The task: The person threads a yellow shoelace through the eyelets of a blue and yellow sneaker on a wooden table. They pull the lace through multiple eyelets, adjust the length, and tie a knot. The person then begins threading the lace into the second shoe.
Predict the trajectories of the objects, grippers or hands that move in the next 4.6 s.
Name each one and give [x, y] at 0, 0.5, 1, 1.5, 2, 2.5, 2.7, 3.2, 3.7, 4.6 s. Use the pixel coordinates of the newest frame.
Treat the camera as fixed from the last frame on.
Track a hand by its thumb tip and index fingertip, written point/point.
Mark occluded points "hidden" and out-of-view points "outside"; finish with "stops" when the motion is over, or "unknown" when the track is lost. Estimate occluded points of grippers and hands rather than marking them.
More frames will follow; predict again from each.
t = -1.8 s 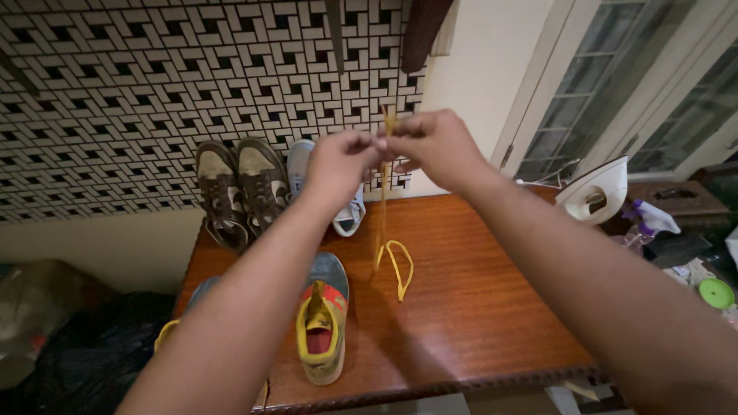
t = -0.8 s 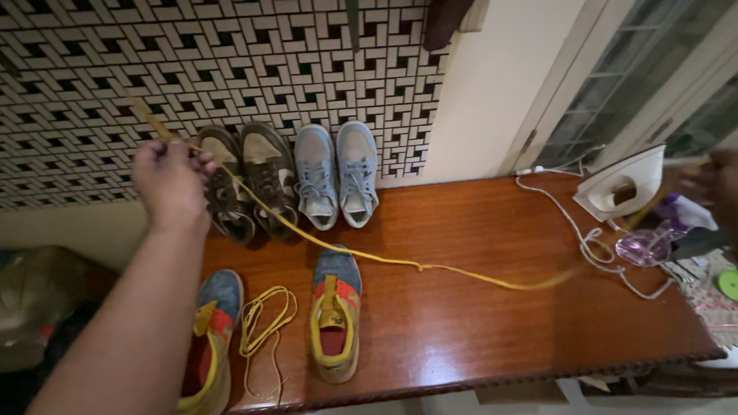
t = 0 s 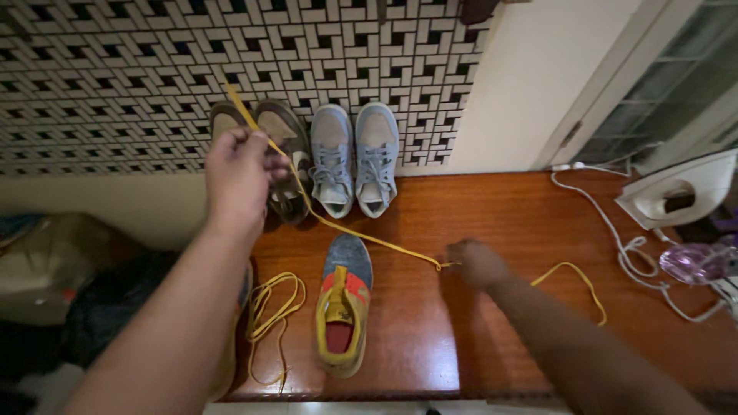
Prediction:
yellow shoelace: [427, 259] [431, 252] [452, 256] [456, 263] [451, 271] [424, 267] [423, 266] [414, 293] [490, 274] [503, 266]
blue, yellow and red sneaker: [344, 305] [344, 305] [344, 305] [344, 305] [344, 305] [344, 305] [344, 305] [346, 302] [398, 314] [408, 316]
left hand: [261, 133]/[264, 135] [175, 140]/[168, 134] [152, 156]/[144, 153] [181, 172]/[182, 166] [363, 214]/[360, 212] [393, 247]/[394, 242] [376, 259]/[373, 247] [340, 304]/[327, 282] [394, 313]/[393, 292] [404, 298]/[395, 269]
right hand: [450, 267]/[440, 259] [461, 263]/[467, 261] [504, 279]/[503, 274] [518, 284]/[513, 276] [461, 262]/[463, 257] [394, 233]/[386, 233] [401, 230]/[396, 230] [419, 246]/[413, 249] [541, 121]/[531, 122] [505, 123]/[491, 127]

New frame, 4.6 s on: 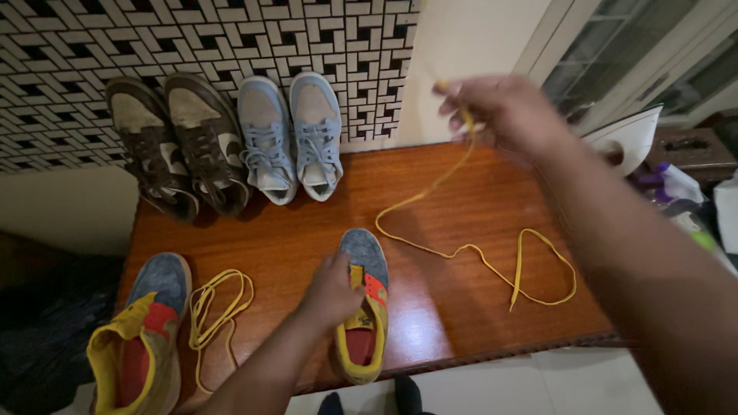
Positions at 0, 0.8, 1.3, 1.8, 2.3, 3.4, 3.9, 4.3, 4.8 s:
yellow shoelace: [459, 250] [461, 247] [429, 250] [413, 241] [416, 242] [421, 241] [419, 274] [417, 271] [413, 272]
left hand: [359, 286]/[348, 256] [407, 211]/[413, 215] [225, 170]/[237, 173] [344, 241]/[340, 227] [407, 250]/[407, 243] [351, 234]/[348, 248] [310, 255]/[298, 266] [291, 253]/[285, 262] [290, 249]/[291, 255]
right hand: [458, 92]/[444, 97] [405, 198]/[397, 193] [452, 259]/[450, 253] [440, 256]/[432, 239] [439, 248]/[433, 242] [469, 245]/[463, 248] [471, 277]/[471, 279] [479, 270]/[476, 272] [441, 249]/[440, 246]

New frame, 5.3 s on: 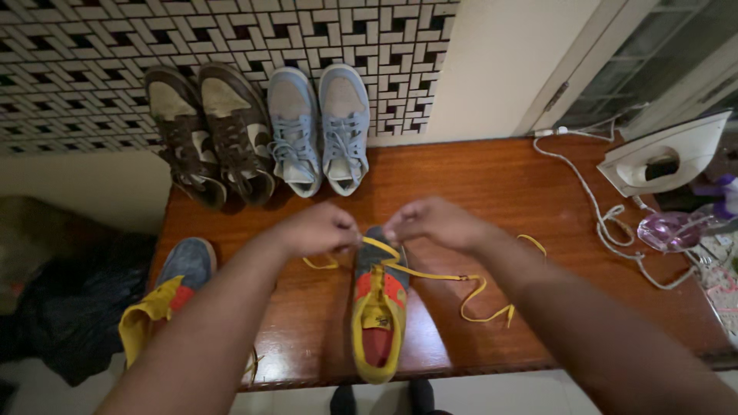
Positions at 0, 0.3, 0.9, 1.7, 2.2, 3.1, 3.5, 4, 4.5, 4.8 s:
yellow shoelace: [436, 277] [437, 277] [454, 272] [457, 278] [441, 291] [479, 281] [477, 279] [477, 278] [481, 280] [469, 313]
left hand: [361, 240]/[357, 249] [365, 242]/[362, 249] [342, 244]/[343, 256] [389, 240]/[382, 239] [374, 260]/[375, 260] [391, 286]/[388, 275] [380, 279]/[378, 275] [387, 282]/[384, 275] [392, 286]/[394, 272] [395, 287]/[398, 275]
right hand: [389, 234]/[382, 231] [383, 249]/[382, 248] [457, 238]/[458, 235] [394, 248]/[387, 248] [414, 251]/[411, 259] [412, 271]/[409, 273] [405, 261]/[401, 264] [405, 267]/[403, 272] [411, 258]/[410, 264] [411, 259]/[411, 266]

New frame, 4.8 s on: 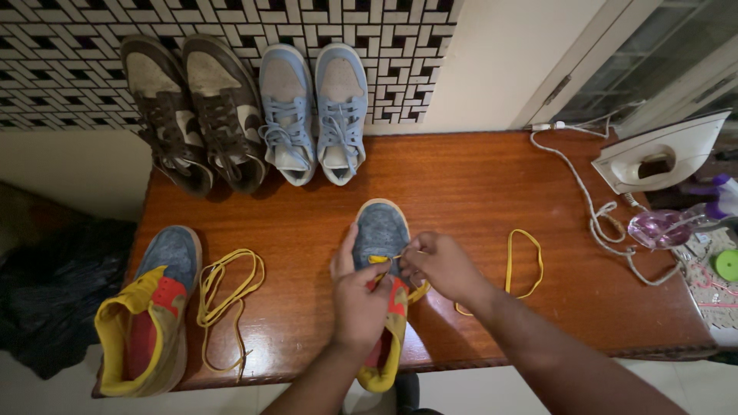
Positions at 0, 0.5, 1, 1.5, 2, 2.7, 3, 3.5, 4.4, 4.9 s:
yellow shoelace: [464, 309] [459, 312] [469, 273] [466, 274] [467, 273] [460, 263] [459, 262] [461, 263] [450, 247] [461, 265]
blue, yellow and red sneaker: [382, 295] [381, 307] [379, 313] [376, 314] [376, 313] [377, 311] [374, 309] stops
left hand: [389, 281]/[392, 269] [387, 281]/[390, 273] [376, 285]/[376, 269] [364, 279]/[368, 269] [372, 282]/[374, 272] [354, 265]/[355, 265] [345, 262]/[347, 262] [316, 243]/[308, 238] [377, 271]/[368, 259] [354, 268]/[354, 268]
right hand: [406, 252]/[405, 258] [396, 262]/[398, 267] [393, 270]/[395, 270] [379, 286]/[393, 269] [389, 285]/[393, 279] [378, 280]/[390, 276] [375, 271]/[386, 269] [376, 264]/[377, 246] [385, 238]/[381, 239] [372, 260]/[373, 258]

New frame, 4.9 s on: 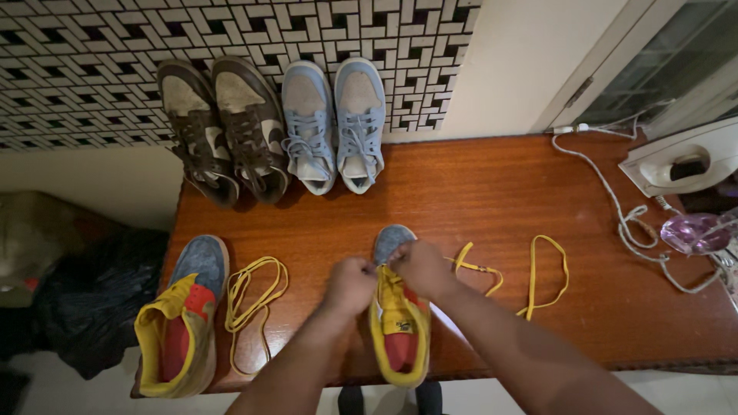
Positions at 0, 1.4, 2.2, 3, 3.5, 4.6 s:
yellow shoelace: [482, 269] [482, 266] [481, 266] [483, 265] [476, 266] [459, 259]
left hand: [374, 272]/[374, 272] [395, 281]/[389, 281] [386, 279]/[387, 275] [378, 261]/[382, 268] [327, 256]/[331, 254] [361, 284]/[362, 284]
right hand: [392, 264]/[393, 262] [399, 276]/[396, 272] [393, 274]/[401, 267] [390, 275]/[399, 265] [385, 286]/[402, 258] [375, 293]/[386, 295]

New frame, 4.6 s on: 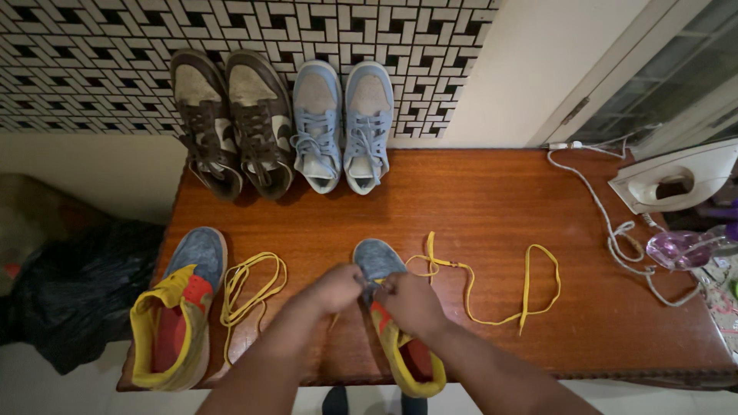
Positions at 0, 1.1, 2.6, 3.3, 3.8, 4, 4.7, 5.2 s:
yellow shoelace: [459, 265] [456, 259] [442, 259] [375, 274] [422, 263] [426, 261] [422, 270] [404, 278]
blue, yellow and red sneaker: [397, 317] [411, 310] [409, 311] [409, 314] stops
left hand: [361, 286]/[362, 287] [378, 277]/[371, 274] [308, 288]/[310, 286] [221, 292]/[216, 287] [380, 271]/[371, 271] [386, 273]/[378, 278] [385, 276]/[365, 274] [412, 290]/[393, 291]
right hand: [377, 295]/[388, 298] [418, 284]/[418, 288] [417, 276]/[429, 287] [416, 281]/[423, 278] [410, 291]/[426, 296] [415, 289]/[427, 296] [428, 289]/[429, 302] [413, 275]/[415, 270]

